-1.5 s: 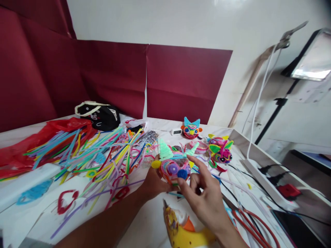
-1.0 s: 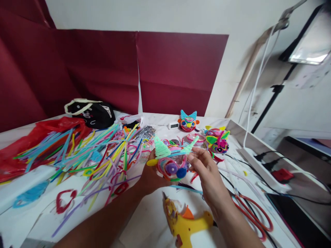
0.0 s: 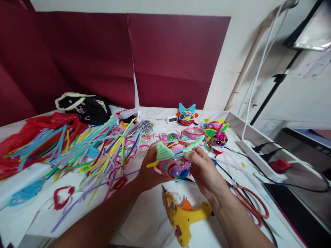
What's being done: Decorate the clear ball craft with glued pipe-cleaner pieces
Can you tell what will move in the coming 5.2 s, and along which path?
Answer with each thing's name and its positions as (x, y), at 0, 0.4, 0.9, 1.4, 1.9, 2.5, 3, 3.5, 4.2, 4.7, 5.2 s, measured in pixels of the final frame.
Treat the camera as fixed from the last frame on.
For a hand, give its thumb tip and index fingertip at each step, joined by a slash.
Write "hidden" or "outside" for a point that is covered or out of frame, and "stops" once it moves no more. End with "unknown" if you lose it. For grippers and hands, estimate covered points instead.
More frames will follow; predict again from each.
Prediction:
pipe-cleaner decorated ball with green ears: (174, 160) (174, 160) (174, 161) (174, 162) (175, 162) (172, 161) (165, 154) (166, 155) (174, 150) stops
left hand: (175, 176)/(164, 146) (175, 176)/(164, 147) (175, 175)/(166, 150) (175, 175)/(167, 151) (177, 176)/(167, 151) (177, 178)/(163, 147) (172, 178)/(167, 153) unknown
right hand: (184, 154)/(187, 148) (184, 154)/(185, 147) (183, 157)/(188, 151) (185, 158)/(192, 156) (186, 159)/(191, 155) (183, 155)/(184, 145) (174, 167)/(174, 150) (171, 172)/(175, 147) (175, 165)/(181, 145) (172, 169)/(181, 141) (172, 168)/(185, 141)

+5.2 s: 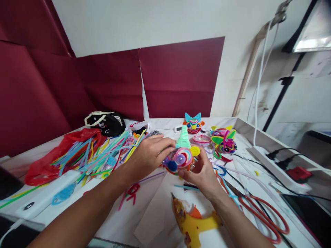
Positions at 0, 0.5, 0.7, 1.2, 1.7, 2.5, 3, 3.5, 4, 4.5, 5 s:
pipe-cleaner decorated ball with green ears: (178, 157) (177, 157) (178, 157) (182, 155) (201, 143) (203, 143) (203, 143) (202, 144) (201, 144) (192, 148) (181, 155)
left hand: (173, 148)/(176, 148) (170, 150)/(178, 149) (170, 153)/(178, 151) (181, 175)/(183, 148) (179, 141)/(172, 124) (208, 157)/(198, 136) (207, 158)/(196, 135) (202, 156)/(194, 135) (198, 156)/(191, 139) (193, 170)/(185, 140) (187, 173)/(175, 151)
right hand: (177, 172)/(189, 149) (177, 172)/(188, 150) (177, 171)/(188, 150) (184, 162)/(189, 151) (214, 143)/(203, 140) (218, 140)/(202, 138) (217, 141)/(200, 137) (217, 142)/(203, 136) (216, 144)/(207, 140) (202, 154)/(201, 141) (185, 166)/(192, 145)

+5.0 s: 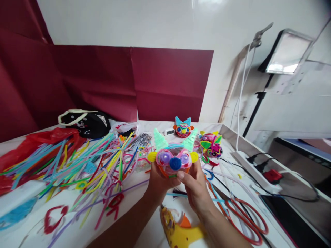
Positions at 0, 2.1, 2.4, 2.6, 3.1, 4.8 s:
pipe-cleaner decorated ball with green ears: (173, 161) (159, 160) (162, 164) stops
yellow hot glue gun: (179, 234) hidden (221, 194) (220, 190) (212, 184) hidden
left hand: (179, 180)/(166, 156) (164, 177)/(151, 160) (166, 182)/(152, 163) (167, 183)/(151, 161) (170, 183)/(155, 152) (171, 183)/(155, 163)

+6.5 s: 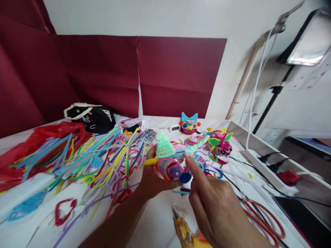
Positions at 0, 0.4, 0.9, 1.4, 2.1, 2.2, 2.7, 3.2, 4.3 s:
right hand: (195, 187)/(186, 156) (194, 187)/(185, 156) (192, 185)/(181, 154) (193, 182)/(181, 155) (191, 183)/(183, 155) (191, 184)/(184, 154) (187, 187)/(186, 154) (187, 186)/(184, 155) (187, 191)/(186, 160)

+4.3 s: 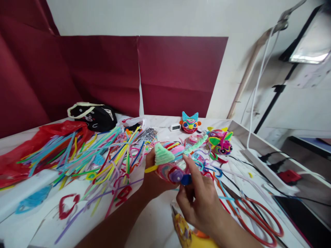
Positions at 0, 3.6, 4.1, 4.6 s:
right hand: (185, 188)/(184, 157) (190, 190)/(190, 163) stops

